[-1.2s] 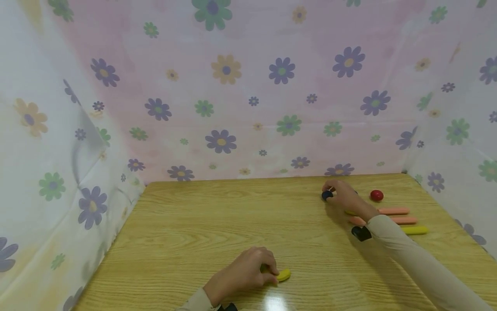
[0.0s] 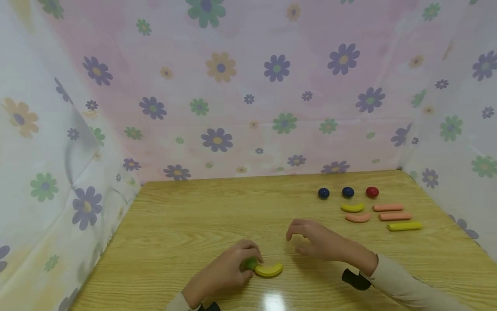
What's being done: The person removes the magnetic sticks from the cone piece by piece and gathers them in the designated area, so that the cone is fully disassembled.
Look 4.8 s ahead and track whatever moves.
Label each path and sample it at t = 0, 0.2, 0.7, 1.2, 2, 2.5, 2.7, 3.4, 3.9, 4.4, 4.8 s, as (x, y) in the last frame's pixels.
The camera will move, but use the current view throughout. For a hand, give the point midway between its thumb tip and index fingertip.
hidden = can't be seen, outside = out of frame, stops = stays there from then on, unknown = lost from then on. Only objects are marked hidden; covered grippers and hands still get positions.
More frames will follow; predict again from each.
green magnetic ball: (251, 263) (252, 264) (259, 268) (261, 268) (270, 254) (285, 235) (289, 227) (300, 208) (304, 196) (304, 193) (303, 192)
yellow curved magnetic stick: (269, 271) (269, 270) (277, 270) (282, 270) (315, 261) (342, 246) (348, 242) (362, 233) (365, 233) stops
left hand: (264, 271) (264, 271) (271, 275) (272, 274) (281, 261) (296, 239) (300, 232) (310, 209) (313, 197) stops
right hand: (296, 247) (286, 265) (281, 273) (284, 274) (316, 263) (341, 250) (348, 246) (361, 234) (366, 235) stops

